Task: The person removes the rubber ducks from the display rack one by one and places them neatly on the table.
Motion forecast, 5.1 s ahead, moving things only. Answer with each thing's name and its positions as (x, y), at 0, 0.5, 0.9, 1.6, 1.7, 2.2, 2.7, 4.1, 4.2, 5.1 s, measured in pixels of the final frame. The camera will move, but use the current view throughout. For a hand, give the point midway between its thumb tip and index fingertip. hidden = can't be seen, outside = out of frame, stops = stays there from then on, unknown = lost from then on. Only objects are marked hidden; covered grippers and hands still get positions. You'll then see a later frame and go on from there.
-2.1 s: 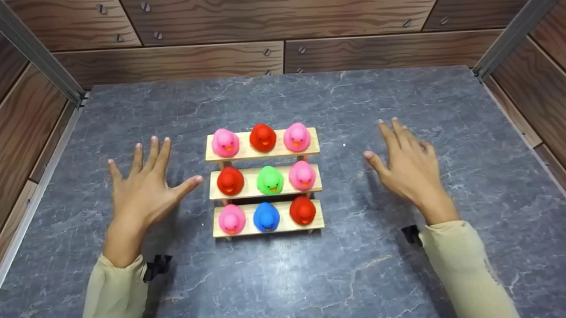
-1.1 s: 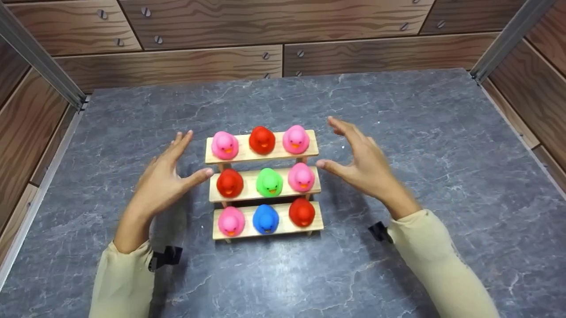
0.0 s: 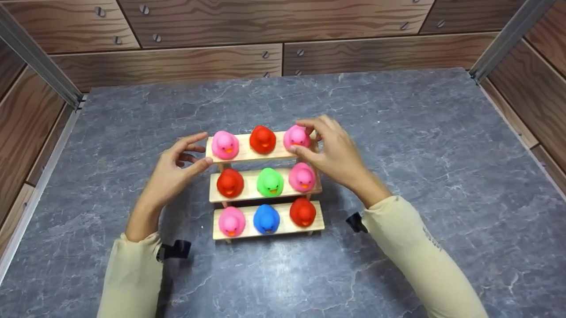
pink rubber duck: (296, 139) (296, 139) (302, 137) (331, 134) (335, 134) (334, 152) (333, 160) stops
right hand: (302, 142) (301, 144) (308, 141) (339, 139) (341, 140) (341, 157) (339, 163) (338, 166) (339, 164) (334, 137)

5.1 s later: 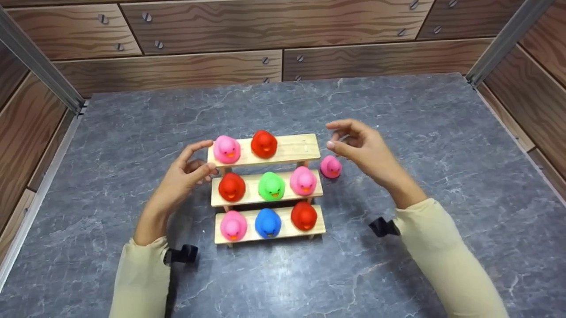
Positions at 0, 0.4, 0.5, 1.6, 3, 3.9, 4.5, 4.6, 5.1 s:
red rubber duck: (264, 144) (264, 144) (264, 144) (263, 144) (270, 138) (309, 134) (342, 137) (345, 139) (352, 156)
right hand: (334, 141) (308, 135) (302, 136) (272, 146) (279, 145) (318, 140) (350, 144) (353, 146) (362, 163)

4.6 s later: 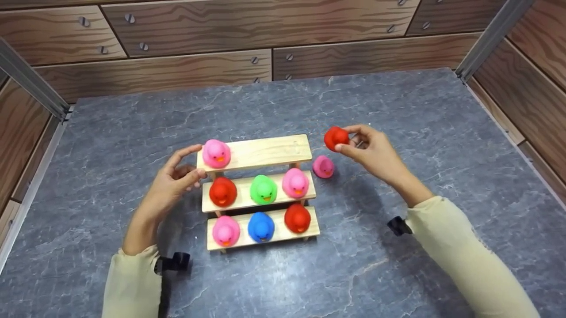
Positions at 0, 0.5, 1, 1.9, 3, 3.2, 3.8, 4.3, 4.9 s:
red rubber duck: (336, 139) (344, 156) (346, 164) stops
right hand: (344, 145) (354, 162) (356, 170) (357, 171) (358, 168) (361, 163) (360, 144) (351, 138) (325, 137)

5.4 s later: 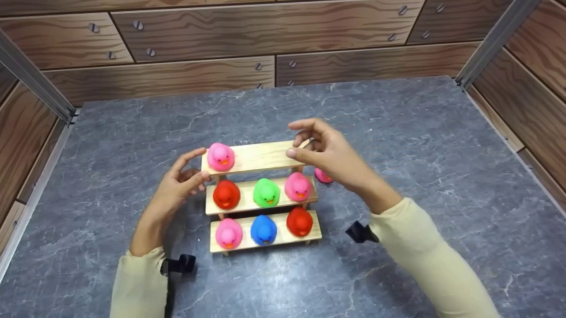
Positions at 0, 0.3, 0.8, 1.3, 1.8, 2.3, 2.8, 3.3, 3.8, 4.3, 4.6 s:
pink rubber duck: (220, 157) (220, 157) (220, 157) (220, 157) (220, 157) (221, 156) (221, 157) (226, 156) (237, 153) (258, 146) (272, 143)
right hand: (296, 146) (276, 151) (252, 156) (240, 158) (233, 154) (230, 159) (232, 163) (235, 163) (247, 159) (269, 154) (283, 151)

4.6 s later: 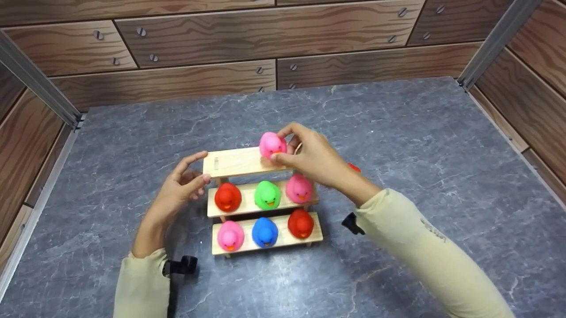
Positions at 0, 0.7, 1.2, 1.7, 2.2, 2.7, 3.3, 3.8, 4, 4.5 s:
pink rubber duck: (272, 146) (318, 138) (344, 144) (356, 156) (360, 163) (369, 162) (376, 168) (373, 171) stops
right hand: (283, 154) (328, 148) (352, 152) (365, 163) (370, 170) (379, 169) (385, 174) (383, 178) stops

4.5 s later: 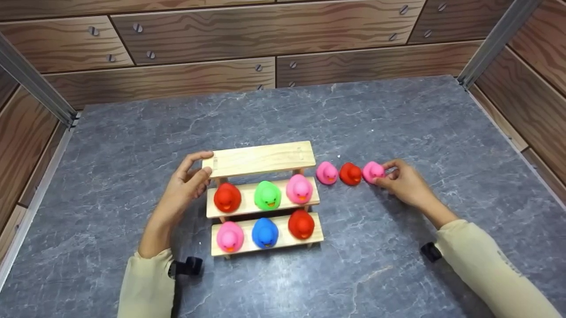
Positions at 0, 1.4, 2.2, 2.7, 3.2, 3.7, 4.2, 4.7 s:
pink rubber duck: (299, 189) (299, 189) (299, 189) (299, 189) (299, 189) (299, 189) (299, 189) (310, 185)
right hand: (383, 179) (359, 179) (324, 176) (311, 187) (304, 195) (307, 195) (308, 196) (320, 192)

